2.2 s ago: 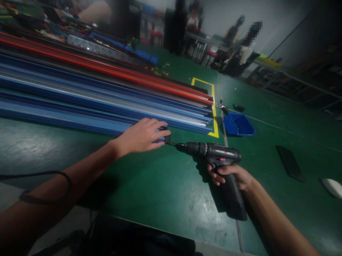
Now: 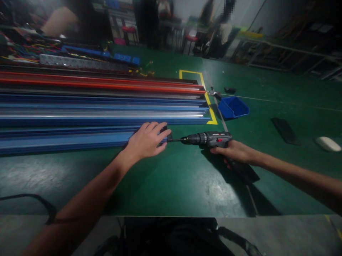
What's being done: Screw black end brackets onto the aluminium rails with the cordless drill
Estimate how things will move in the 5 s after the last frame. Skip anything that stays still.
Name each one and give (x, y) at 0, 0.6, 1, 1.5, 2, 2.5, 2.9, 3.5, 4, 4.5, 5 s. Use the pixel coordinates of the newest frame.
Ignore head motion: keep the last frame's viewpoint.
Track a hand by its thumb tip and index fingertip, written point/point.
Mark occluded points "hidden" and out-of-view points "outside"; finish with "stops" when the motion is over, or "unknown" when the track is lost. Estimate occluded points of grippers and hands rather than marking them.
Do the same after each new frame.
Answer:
left hand: (166, 143)/(170, 132) (166, 142)/(167, 124) (166, 143)/(166, 126) (166, 143)/(166, 124) stops

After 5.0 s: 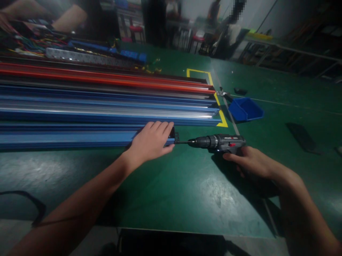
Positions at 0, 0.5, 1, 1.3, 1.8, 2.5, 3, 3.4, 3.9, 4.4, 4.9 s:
black cordless drill: (228, 144) (228, 145) (228, 144) (228, 144) (231, 146) (260, 154) (281, 155) (277, 155) (283, 151) (282, 150) (294, 153)
blue rail with black end bracket: (81, 137) (80, 137) (81, 137) (78, 137) (57, 139) outside stops
blue rail with silver channel: (107, 111) (107, 111) (107, 111) (107, 111) (107, 111) (107, 111) (107, 111) (107, 111) (107, 111) (50, 113) (31, 112)
right hand: (223, 154)/(232, 162) (224, 154)/(233, 164) (223, 155)/(233, 164) (224, 154)/(231, 162) (222, 155)/(231, 161) (254, 167)/(255, 166) (274, 166)/(274, 163) (269, 164)/(270, 163) (281, 160)/(282, 164) (278, 158)/(280, 162) (239, 146)/(244, 133)

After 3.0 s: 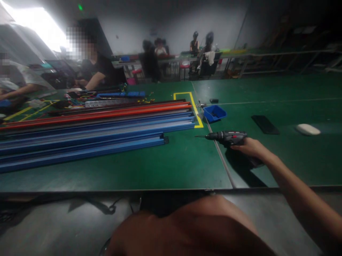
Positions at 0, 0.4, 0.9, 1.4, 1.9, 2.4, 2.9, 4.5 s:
black cordless drill: (233, 139) (234, 141) (239, 138) stops
blue rail with silver channel: (96, 134) (96, 134) (96, 134) (99, 136) (92, 137) (84, 139) (88, 139) (100, 142)
right hand: (233, 147)/(236, 146) (232, 148)/(237, 148) (240, 143)/(244, 146) (239, 142)/(243, 145) (206, 138)/(208, 129) (179, 138)/(178, 128) (181, 139)/(180, 130) (171, 145)/(175, 152)

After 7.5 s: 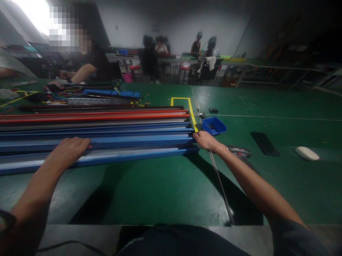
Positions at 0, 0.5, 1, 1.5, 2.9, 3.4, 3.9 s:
blue rail with black end bracket: (99, 142) (105, 137) (106, 138) (108, 141) (113, 142) (108, 143) (108, 143)
left hand: (85, 146)/(88, 145) (94, 142)/(98, 141) (97, 143)/(100, 141) (100, 145)/(100, 145) (100, 145)/(102, 145) (100, 147)/(107, 142) (92, 167)/(92, 160)
right hand: (194, 133)/(196, 141) (195, 131)/(197, 138) (195, 129)/(197, 136) (196, 131)/(198, 138) (192, 133)/(193, 140) (194, 132)/(198, 138) (180, 154)/(182, 152)

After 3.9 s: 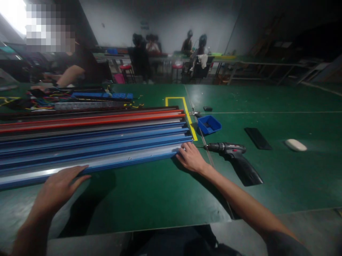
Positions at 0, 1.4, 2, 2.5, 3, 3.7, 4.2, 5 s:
blue rail with silver channel: (94, 164) (99, 172) (100, 171) (89, 179) (85, 181) (87, 179) (80, 180) (82, 180)
black square end bracket: hidden hidden hidden hidden (210, 123) (190, 152) (187, 150) (184, 153)
left hand: (87, 175)/(87, 167) (119, 167)/(117, 158) (140, 171)/(139, 156) (128, 178)/(127, 162) stops
right hand: (178, 155)/(179, 153) (161, 171)/(163, 159) (216, 128)/(212, 125) (210, 127)/(206, 128) (214, 125)/(210, 125) (197, 154)/(194, 157) (184, 151)/(187, 151) (184, 155)/(186, 150)

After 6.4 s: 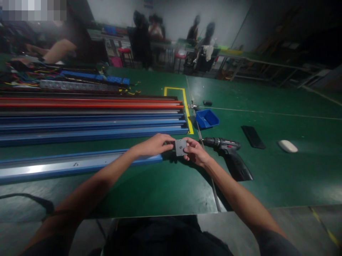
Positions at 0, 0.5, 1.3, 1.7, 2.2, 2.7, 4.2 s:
blue rail with silver channel: (77, 164) (77, 164) (77, 164) (77, 164) (77, 164) (77, 164) (71, 164)
black square end bracket: (181, 147) (180, 147) (180, 148) (179, 149) (181, 145) (178, 146) (159, 153)
left hand: (174, 147)/(179, 145) (179, 149)/(183, 148) (181, 150)/(182, 147) (176, 152)/(181, 150) (178, 146)/(181, 143) (179, 149)/(182, 145) (142, 163)/(141, 147)
right hand: (183, 150)/(183, 142) (185, 151)/(182, 143) (186, 150)/(182, 143) (184, 151)/(181, 144) (185, 147)/(186, 141) (183, 150)/(179, 147) (159, 160)/(163, 159)

